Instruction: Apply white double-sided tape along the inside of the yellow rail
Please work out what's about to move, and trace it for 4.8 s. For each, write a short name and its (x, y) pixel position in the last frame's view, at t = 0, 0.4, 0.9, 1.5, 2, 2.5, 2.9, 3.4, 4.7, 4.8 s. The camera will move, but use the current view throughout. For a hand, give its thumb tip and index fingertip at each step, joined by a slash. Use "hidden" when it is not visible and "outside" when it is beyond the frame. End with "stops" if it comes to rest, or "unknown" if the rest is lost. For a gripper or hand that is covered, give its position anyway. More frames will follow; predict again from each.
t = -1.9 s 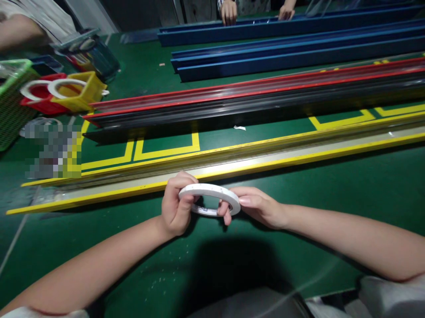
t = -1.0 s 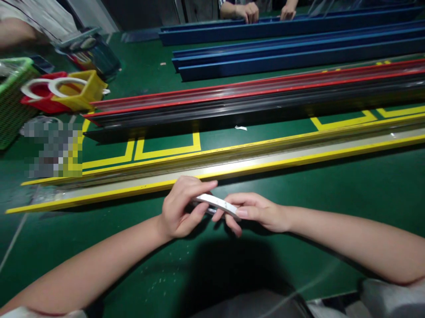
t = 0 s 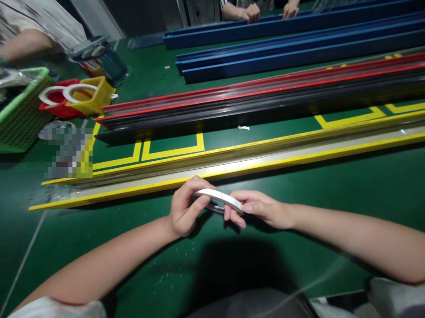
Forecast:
white double-sided tape roll: (219, 201) (217, 201) (217, 200) (219, 198) (223, 199) (238, 199) (250, 210) (283, 163) (280, 107) (279, 113)
left hand: (206, 200)/(213, 190) (203, 196)/(210, 187) (202, 195)/(208, 186) (201, 194)/(207, 186) (206, 198)/(209, 184) (235, 207)/(250, 190) (238, 198)/(265, 194) (277, 117)/(293, 115) (250, 82)/(252, 89) (246, 90)/(247, 89)
right hand: (241, 207)/(228, 220) (241, 210)/(216, 216) (238, 204)/(211, 205) (241, 202)/(213, 198) (243, 207)/(217, 210) (243, 203)/(235, 208) (249, 229)/(230, 214) (269, 186)/(274, 180) (296, 121)/(291, 110) (294, 117)/(293, 116)

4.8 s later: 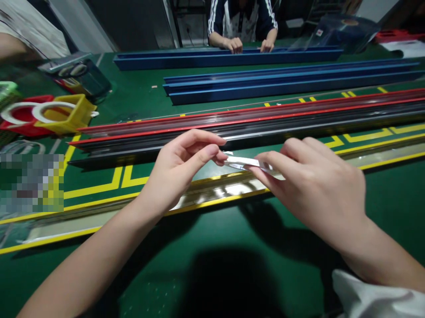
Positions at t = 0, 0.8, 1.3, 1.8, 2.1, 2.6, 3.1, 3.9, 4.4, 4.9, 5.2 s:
white double-sided tape roll: (251, 165) (255, 175) (260, 171) (275, 169) (281, 164) (295, 154) (278, 156) hidden hidden hidden hidden
left hand: (221, 149)/(223, 144) (211, 165)/(210, 154) (213, 164)/(205, 150) (224, 180)/(223, 178) (226, 177)/(221, 172) (225, 191)/(224, 189) (221, 192)/(222, 193) (221, 194)/(224, 197) (216, 195)/(219, 199) stops
right hand: (263, 168)/(265, 163) (252, 170)/(255, 174) (252, 172)/(258, 170) (265, 171)/(266, 169) (268, 169)/(265, 169) (263, 175)/(259, 176) (249, 186)/(254, 193) (262, 183)/(256, 187) (250, 187)/(244, 190) stops

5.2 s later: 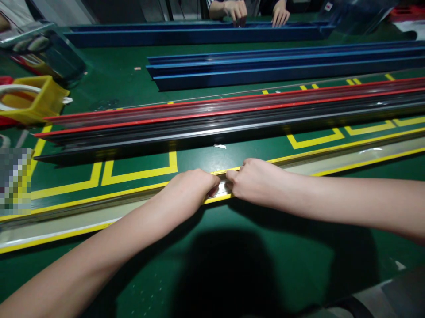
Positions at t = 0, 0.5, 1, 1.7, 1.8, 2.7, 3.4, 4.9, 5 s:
left hand: (204, 193)/(208, 196) (199, 194)/(209, 196) (201, 203)/(203, 199) (209, 202)/(211, 194) (209, 202)/(210, 195) (219, 201)/(216, 195) (217, 202)/(215, 195) (225, 201)/(223, 195) (225, 202)/(222, 196)
right hand: (241, 186)/(239, 189) (240, 186)/(238, 189) (242, 185)/(236, 187) (277, 181)/(285, 176) (279, 179)/(285, 175) (289, 167)/(283, 172) (283, 174)/(279, 175) (277, 175)/(273, 175) (277, 176)/(273, 175)

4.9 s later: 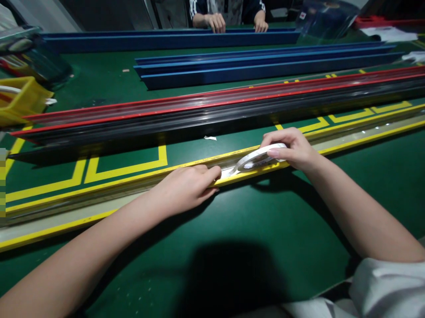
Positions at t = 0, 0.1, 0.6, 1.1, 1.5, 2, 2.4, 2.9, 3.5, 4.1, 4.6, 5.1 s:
left hand: (217, 189)/(215, 184) (217, 189)/(214, 185) (217, 189)/(216, 181) (218, 188)/(217, 178) (218, 189)/(219, 179) (230, 184)/(224, 178) (228, 184)/(224, 178) (229, 186)/(226, 176) stops
right hand: (265, 154)/(262, 156) (265, 154)/(262, 156) (267, 152)/(264, 156) (267, 151)/(264, 156) (266, 153)/(263, 157) (267, 152)/(264, 157) (265, 152)/(263, 157) (263, 153)/(262, 158) (266, 157)/(258, 159) (270, 146)/(263, 153) (275, 133)/(261, 141) (276, 135)/(263, 143)

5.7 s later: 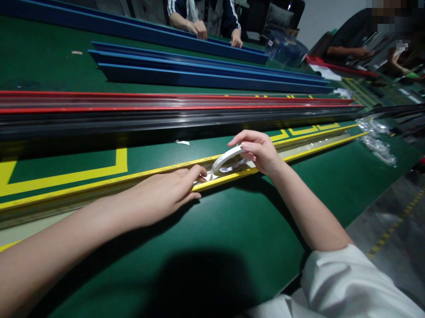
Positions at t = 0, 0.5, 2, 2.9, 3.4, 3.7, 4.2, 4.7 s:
white double-sided tape roll: (232, 160) (232, 160) (217, 170) (210, 174) (212, 174) (212, 174) (226, 172) (246, 176)
long yellow rail: (186, 179) (186, 179) (137, 193) (147, 194) (144, 195) stops
left hand: (202, 193)/(204, 180) (200, 192)/(205, 179) (131, 220)/(116, 215) (169, 209)/(154, 206) (164, 214)/(142, 217) (163, 214)/(141, 218) (165, 212)/(145, 208) (164, 212)/(143, 211)
right hand: (241, 145)/(231, 146) (240, 147)/(231, 148) (222, 163)/(214, 160) (210, 170)/(203, 166) (216, 172)/(210, 168) (217, 171)/(211, 166) (219, 175)/(213, 172) (229, 184)/(220, 182)

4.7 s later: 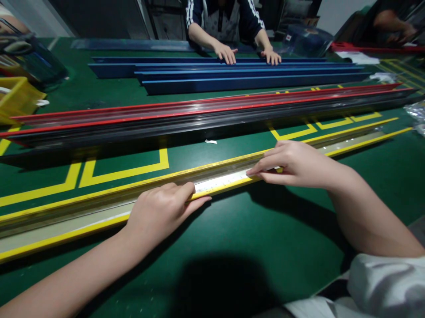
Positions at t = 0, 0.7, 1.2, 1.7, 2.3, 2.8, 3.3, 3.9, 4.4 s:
white double-sided tape roll: (279, 168) (265, 157) stops
left hand: (203, 201)/(185, 200) (203, 202)/(192, 197) (199, 203)/(196, 195) (206, 197)/(197, 195) (206, 197)/(198, 191) (208, 197)/(199, 194) (208, 197)/(201, 192) (209, 199)/(203, 192) (208, 199)/(204, 191)
right hand: (262, 176)/(252, 175) (263, 158)/(256, 155) (263, 153)/(256, 152) (262, 154)/(255, 154) stops

